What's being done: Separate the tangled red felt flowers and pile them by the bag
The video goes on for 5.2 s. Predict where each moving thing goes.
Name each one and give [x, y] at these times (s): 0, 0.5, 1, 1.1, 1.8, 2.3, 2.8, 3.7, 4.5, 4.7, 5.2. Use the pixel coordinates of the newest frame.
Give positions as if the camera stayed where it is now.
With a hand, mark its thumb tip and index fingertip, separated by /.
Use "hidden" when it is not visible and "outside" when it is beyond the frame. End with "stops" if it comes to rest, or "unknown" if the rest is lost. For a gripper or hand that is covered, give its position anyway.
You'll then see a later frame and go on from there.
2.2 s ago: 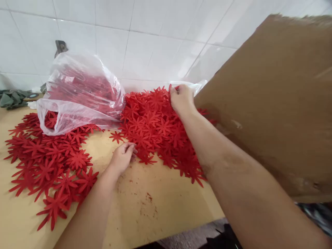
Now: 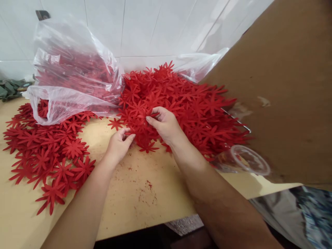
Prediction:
red felt flower: [139, 116] [135, 116] [127, 124] [126, 124] [129, 123] [129, 130] [129, 125] [132, 130] [128, 127] hidden hidden
red felt flower: hidden hidden hidden hidden hidden hidden hidden hidden [161, 107] [141, 115] [135, 122]
left hand: [135, 135]/[135, 132] [128, 130]/[128, 123] [129, 128]/[129, 127] [127, 128]/[126, 127] [132, 129]/[130, 131] [130, 129]/[126, 135] [131, 130]/[131, 132] [130, 132]/[125, 134] [127, 131]/[127, 128] [133, 135]/[131, 123] [132, 129]/[133, 131]
right hand: [143, 117]/[148, 116] [138, 118]/[142, 124] [128, 126]/[131, 134] [127, 129]/[129, 132] [133, 122]/[137, 124] [154, 110]/[156, 101] [132, 124]/[133, 128] unknown

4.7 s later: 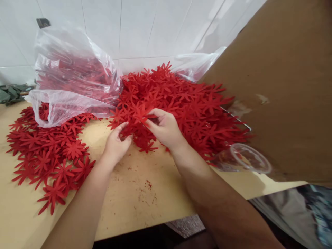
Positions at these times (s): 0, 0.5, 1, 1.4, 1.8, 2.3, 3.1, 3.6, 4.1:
red felt flower: [139, 116] [133, 122] hidden hidden hidden hidden hidden hidden hidden
red felt flower: hidden hidden [175, 98] [147, 116] [128, 124] hidden hidden hidden hidden
small red felt flower: hidden hidden hidden hidden hidden hidden hidden [102, 132] [84, 135]
stack of red felt flowers: hidden hidden hidden hidden hidden hidden [112, 119] [115, 126] [118, 129]
left hand: [132, 135]/[130, 124] [130, 130]/[132, 132] [128, 131]/[128, 132] [136, 139]/[137, 129] [121, 132]/[126, 129] unknown
right hand: [141, 119]/[142, 119] [134, 125]/[136, 128] [168, 104]/[173, 100] [151, 114]/[149, 114] [136, 128]/[135, 131] [87, 125]/[85, 118] [116, 125]/[115, 122] [118, 128]/[118, 126] [115, 135]/[114, 133]

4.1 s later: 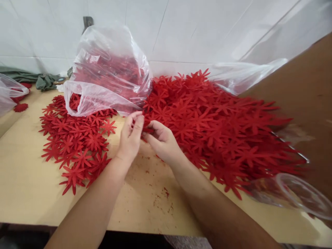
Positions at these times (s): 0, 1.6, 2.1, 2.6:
left hand: [139, 118]/[144, 117] [123, 123]/[132, 116] [145, 127]/[149, 118] [127, 122]/[134, 112]
right hand: [142, 133]/[141, 131] [130, 140]/[130, 119] [153, 121]/[138, 111] unknown

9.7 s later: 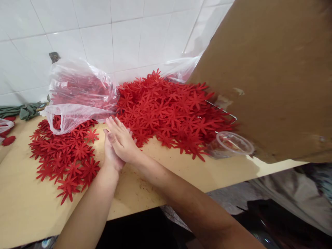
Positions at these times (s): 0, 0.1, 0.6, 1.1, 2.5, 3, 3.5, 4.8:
stack of red felt flowers: hidden hidden [125, 142] [124, 142] [124, 130] stops
left hand: [106, 128]/[122, 119] [115, 126]/[131, 121] [120, 131]/[125, 130] [117, 131]/[123, 130] [125, 132]/[124, 130] [125, 133]/[125, 131] [128, 134]/[127, 132] [120, 129]/[121, 130]
right hand: [106, 134]/[106, 120] [109, 126]/[111, 112] [206, 120]/[204, 122] [213, 147]/[225, 151] [139, 128]/[140, 121] [219, 139]/[244, 145] [217, 132]/[233, 136] [124, 137]/[125, 135]

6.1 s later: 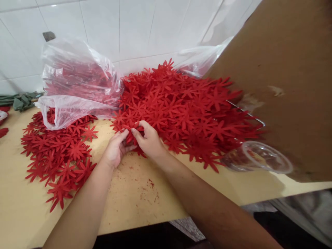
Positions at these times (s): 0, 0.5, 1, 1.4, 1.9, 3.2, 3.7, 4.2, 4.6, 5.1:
stack of red felt flowers: [129, 132] [129, 139] stops
left hand: [127, 129]/[130, 129] [131, 134]/[131, 131] [137, 135]/[132, 132] [131, 134]/[129, 131] [131, 133]/[127, 133] [133, 134]/[129, 132] [133, 133]/[134, 132] [135, 134]/[132, 131] stops
right hand: [131, 129]/[133, 130] [131, 130]/[131, 132] [133, 125]/[135, 135] [134, 124]/[139, 132] [139, 121]/[147, 132] [130, 128]/[132, 121] [134, 127]/[137, 131] [138, 121]/[143, 128] [143, 118]/[148, 130] [150, 114]/[158, 128]

